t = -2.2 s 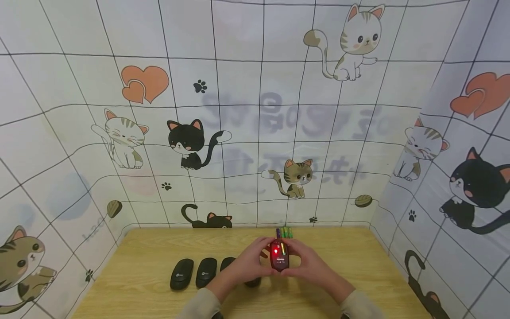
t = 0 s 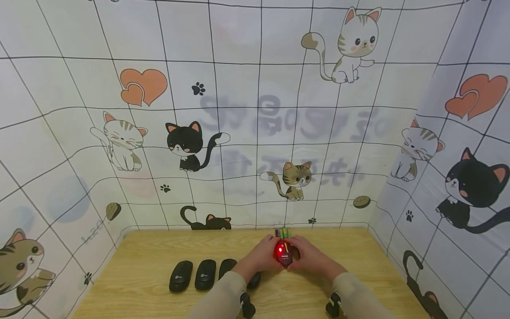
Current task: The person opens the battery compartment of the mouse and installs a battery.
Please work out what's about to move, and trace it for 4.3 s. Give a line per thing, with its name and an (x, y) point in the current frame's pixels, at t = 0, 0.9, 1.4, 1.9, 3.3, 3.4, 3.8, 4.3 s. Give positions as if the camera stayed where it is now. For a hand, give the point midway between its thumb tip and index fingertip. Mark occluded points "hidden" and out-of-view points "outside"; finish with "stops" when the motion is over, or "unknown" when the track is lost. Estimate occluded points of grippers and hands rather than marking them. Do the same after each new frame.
left hand: (286, 255) (286, 254) (281, 252) (271, 255) (254, 272) stops
right hand: (288, 255) (288, 255) (285, 253) (277, 255) (257, 273) (256, 273) (254, 274) (253, 276)

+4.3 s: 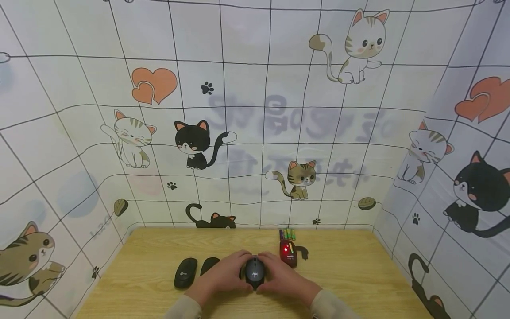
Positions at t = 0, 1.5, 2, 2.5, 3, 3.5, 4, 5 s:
gray and black mouse: (255, 272) (260, 265) (262, 261) (264, 260) (263, 257) (264, 255) (264, 255) (264, 268)
left hand: (258, 274) (263, 264) (265, 261) (266, 262) (265, 258) stops
right hand: (257, 275) (264, 266) (267, 262) stops

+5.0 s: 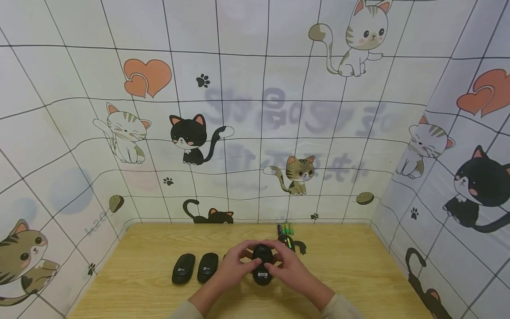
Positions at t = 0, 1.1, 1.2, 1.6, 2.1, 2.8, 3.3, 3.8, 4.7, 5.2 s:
black mouse battery cover: (263, 249) (264, 250) (264, 250) (264, 250) (265, 250) (266, 249) (267, 248) (270, 242) (278, 238) (287, 236)
right hand: (265, 254) (266, 256) (266, 256) (266, 256) (267, 255) (266, 252) (269, 250) (273, 244) (281, 240) (289, 238)

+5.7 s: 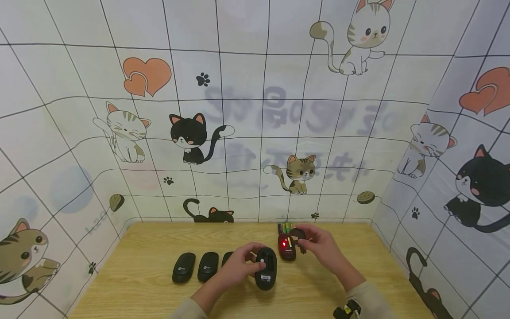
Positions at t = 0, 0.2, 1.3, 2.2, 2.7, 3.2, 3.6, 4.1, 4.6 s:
black mouse battery cover: (297, 233) (301, 234) (314, 239) (314, 242) stops
right hand: (300, 235) (303, 234) (317, 240) (316, 242) (316, 243) (317, 242) (316, 238) (304, 230) (296, 228)

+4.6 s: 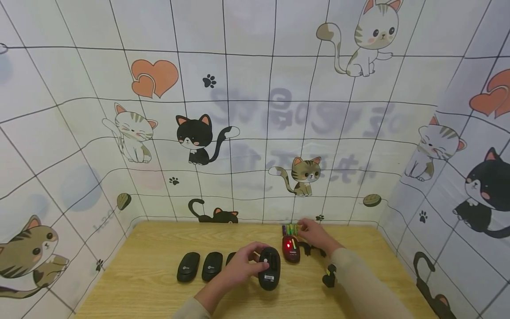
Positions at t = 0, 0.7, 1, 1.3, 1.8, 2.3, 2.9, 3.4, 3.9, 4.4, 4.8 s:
green battery: (296, 229) (296, 229) (297, 228) (298, 227) (298, 226) (297, 225) (291, 230) (283, 242) (276, 251) (275, 258) (275, 259)
right hand: (300, 229) (298, 229) (299, 229) (300, 228) (301, 222) (300, 222) (295, 227) (287, 237) (279, 246) (277, 251) (277, 254)

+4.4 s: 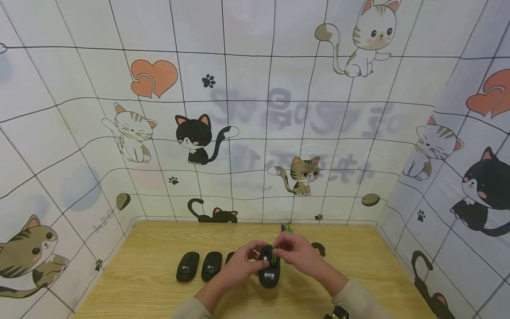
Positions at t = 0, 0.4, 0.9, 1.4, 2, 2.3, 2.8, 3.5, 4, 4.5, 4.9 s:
gray and black mouse: (269, 267) (269, 265) (269, 264) (269, 263) (270, 263) (270, 263) (270, 262) (269, 261) (269, 259) (272, 253) (272, 250)
green battery: (274, 257) (274, 258) (274, 258) (274, 257) (274, 257) (275, 257) (275, 256) (273, 253) (273, 251) (276, 246) (276, 244)

